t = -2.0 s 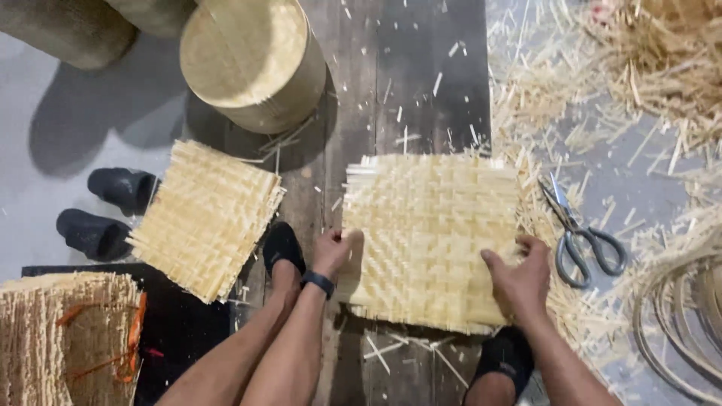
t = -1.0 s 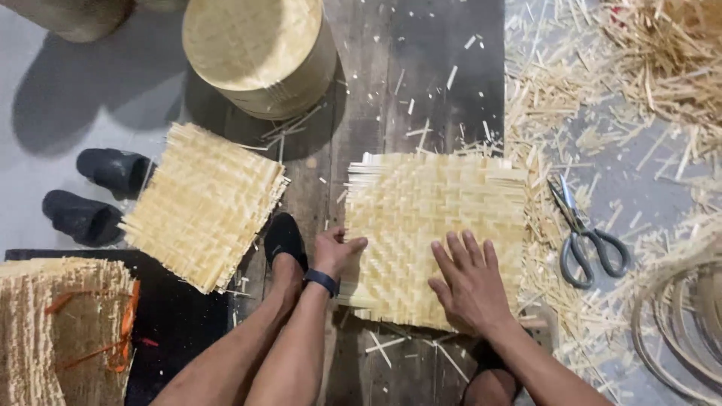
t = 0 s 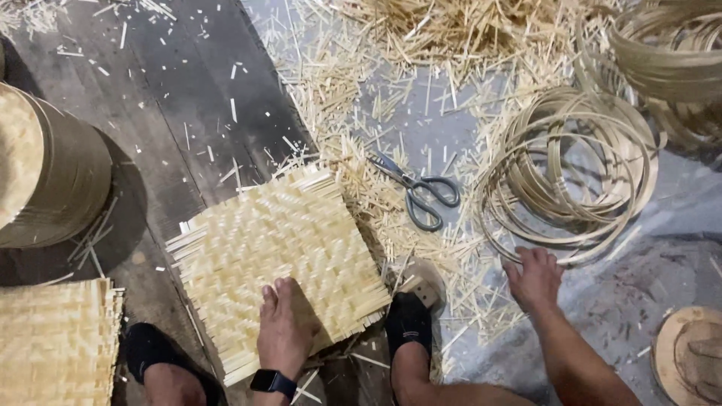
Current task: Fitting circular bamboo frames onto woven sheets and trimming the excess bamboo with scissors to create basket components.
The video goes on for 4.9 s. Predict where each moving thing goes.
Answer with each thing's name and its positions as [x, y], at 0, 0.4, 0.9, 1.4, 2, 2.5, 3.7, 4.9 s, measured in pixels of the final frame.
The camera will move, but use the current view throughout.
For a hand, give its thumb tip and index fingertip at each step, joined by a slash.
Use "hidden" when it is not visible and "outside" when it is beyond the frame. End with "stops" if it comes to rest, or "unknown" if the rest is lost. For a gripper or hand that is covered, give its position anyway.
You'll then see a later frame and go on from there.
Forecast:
bamboo hoop: [564, 186] [586, 178] [367, 352] [342, 377] [190, 248] [243, 283] [291, 265] [281, 272]
left hand: [314, 325]/[286, 277] [314, 324]/[288, 275] [252, 302]/[279, 321] [145, 320]/[206, 365] [91, 335]/[111, 333] [117, 305]/[138, 314] [229, 302]/[223, 301] [244, 202]/[251, 205]
right hand: [507, 269]/[520, 258] [545, 231]/[541, 233] [317, 283]/[324, 237] [230, 335]/[258, 306] [291, 186]/[284, 151] [297, 221]/[287, 189] [345, 234]/[352, 220] [252, 208]/[246, 196]

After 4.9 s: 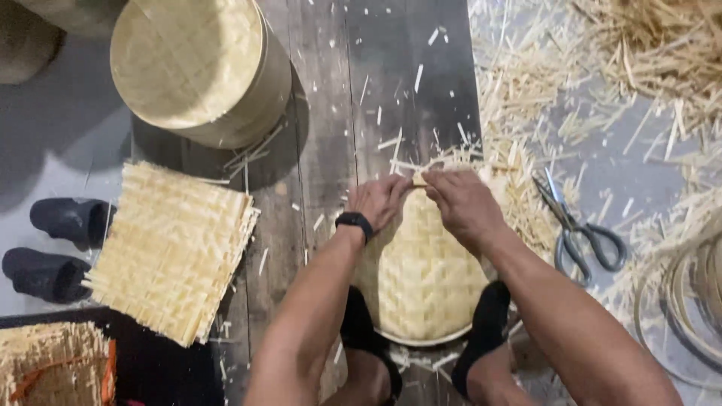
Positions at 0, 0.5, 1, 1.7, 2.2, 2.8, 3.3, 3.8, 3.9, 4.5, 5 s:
woven bamboo sheet: [423, 262] [423, 253] [420, 248] [407, 251] [430, 234] [420, 272] [428, 267] [429, 270] [429, 271] [432, 280] [436, 282]
bamboo hoop: [423, 264] [423, 254] [419, 247] [405, 248] [427, 233] [417, 272] [425, 267] [426, 269] [426, 270] [429, 279] [432, 282]
round wooden mold: hidden hidden hidden hidden [415, 196] [419, 269] [426, 267] [426, 269] [426, 270] [429, 278] [432, 281]
metal scissors: [570, 227] [570, 227] [570, 227] [570, 227] [570, 227] [552, 217] [540, 282] [517, 241] [500, 230] [516, 248] [520, 266]
left hand: [410, 176]/[407, 179] [405, 174]/[393, 189] [367, 177]/[361, 183] [324, 234]/[322, 230] [275, 234]/[295, 236] [425, 247]/[357, 235] [472, 264]/[444, 229] [466, 272]/[447, 231] [465, 274]/[445, 231] [456, 309]/[466, 264] [460, 312]/[469, 265]
right hand: [429, 191]/[425, 175] [479, 192]/[476, 211] [481, 182]/[475, 208] [513, 251]/[513, 245] [554, 237]/[541, 213] [550, 256]/[579, 236] [529, 294]/[544, 283] [513, 258]/[535, 249] [503, 246]/[525, 232] [527, 262]/[536, 251] [516, 285]/[529, 284]

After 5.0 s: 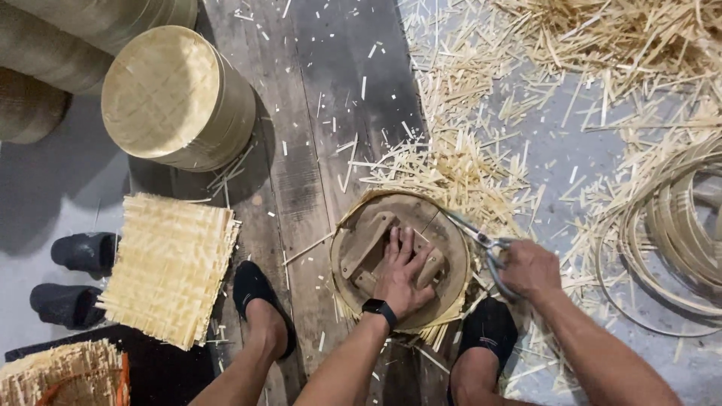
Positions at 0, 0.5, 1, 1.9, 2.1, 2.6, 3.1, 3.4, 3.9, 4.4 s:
metal scissors: [486, 242] [487, 225] [468, 215] [469, 216] [459, 217] [467, 223] [472, 224] [447, 215] stops
left hand: [430, 290]/[432, 244] [419, 302]/[432, 260] [441, 274]/[398, 240] [416, 301]/[414, 257] [398, 297]/[413, 262] [437, 275]/[390, 231] [424, 301]/[409, 238] [425, 307]/[415, 241] [425, 251]/[377, 248] [438, 275]/[396, 241]
right hand: [487, 261]/[504, 261] [498, 239]/[514, 229] [474, 231]/[490, 215] [473, 236]/[497, 228] [475, 231]/[490, 231] [474, 235]/[498, 237] [486, 239]/[497, 236] [456, 222]/[473, 222] [461, 228]/[480, 227] [471, 232]/[480, 219]

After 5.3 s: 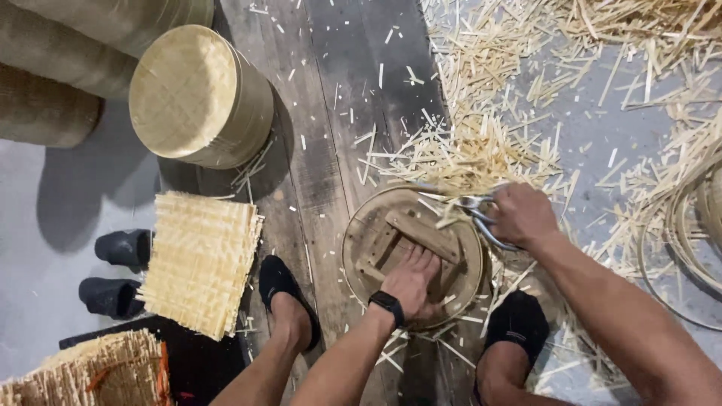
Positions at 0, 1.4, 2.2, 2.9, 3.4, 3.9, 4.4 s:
woven bamboo sheet: [413, 257] [410, 263] [416, 277] [420, 278] [423, 266] [421, 240] [386, 220]
bamboo hoop: [413, 257] [410, 263] [416, 277] [420, 278] [423, 266] [421, 240] [391, 221]
round wooden mold: [413, 257] [408, 264] [416, 281] [418, 280] [423, 267] [424, 240] [411, 235]
metal scissors: [470, 203] [507, 217] [541, 193] stops
left hand: [435, 306]/[434, 256] [431, 302]/[426, 280] [446, 210]/[429, 208] [359, 232]/[358, 234] [361, 284]/[360, 282] [399, 301]/[396, 306] [380, 285]/[358, 270]
right hand: [489, 213]/[506, 215] [489, 225]/[508, 227] [476, 264]/[482, 265] [489, 284]/[497, 270] [491, 282]/[493, 281] [489, 268]/[493, 270] [419, 220]/[397, 221]

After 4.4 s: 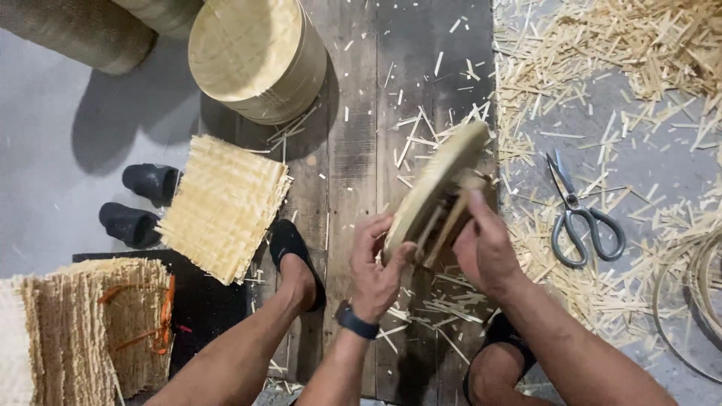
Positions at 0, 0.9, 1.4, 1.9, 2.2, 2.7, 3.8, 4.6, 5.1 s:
woven bamboo sheet: [432, 189] [419, 219] [453, 179] [250, 44] [257, 45] [263, 30] stops
bamboo hoop: [437, 192] [419, 219] [453, 179] [250, 44] [257, 45] [263, 30] stops
woven bamboo sheet: [223, 209] [223, 209] [223, 209] [223, 209] [223, 209] [223, 209] [237, 195] [240, 194] [170, 166]
left hand: [415, 248]/[394, 232] [371, 157]/[360, 163] [406, 251]/[426, 238] [261, 99]/[269, 82] [271, 102]/[276, 85] [260, 235]/[250, 227] [269, 250]/[252, 225] [279, 233]/[263, 221] [117, 201]/[118, 201]
right hand: [466, 195]/[439, 196] [517, 273]/[492, 277] [508, 288]/[499, 294] [516, 287]/[508, 289] [511, 291]/[510, 291] [518, 290]/[512, 295] [517, 287]/[512, 290] [516, 283]/[515, 284] [517, 279]/[516, 281]

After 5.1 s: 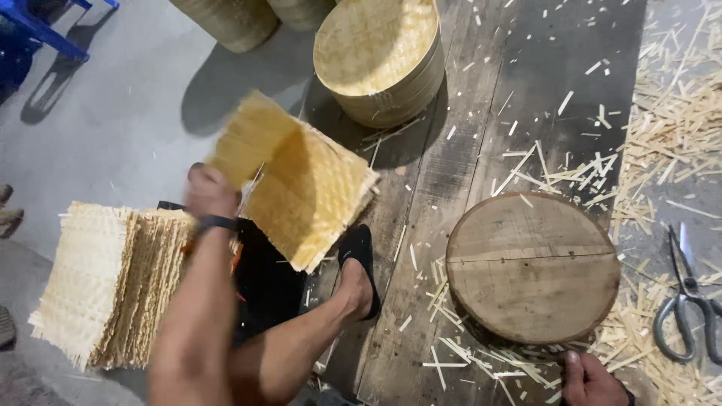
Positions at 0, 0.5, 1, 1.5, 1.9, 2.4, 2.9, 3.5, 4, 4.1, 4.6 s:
woven bamboo sheet: [257, 147] [204, 147] [88, 171] [434, 124] [513, 275] [531, 266] [533, 261] [523, 268] stops
woven bamboo sheet: [310, 197] [314, 155] [327, 88] [336, 98] [336, 98] [336, 98] [336, 98] hidden hidden hidden hidden
left hand: [206, 168]/[205, 168] [239, 133]/[247, 135] [272, 114]/[273, 114] [331, 114]/[325, 116] [438, 249]/[430, 249] [448, 251]/[435, 233] [453, 248]/[447, 242] [499, 315]/[534, 267] [501, 322]/[526, 272] [502, 327]/[528, 272] [507, 328]/[530, 274]
right hand: [569, 356]/[566, 357] [598, 350]/[577, 349] [635, 350]/[611, 350] [686, 311]/[671, 268] [591, 316]/[595, 313] [515, 303]/[526, 265] [515, 305]/[529, 269] [547, 307]/[553, 277] outside outside outside

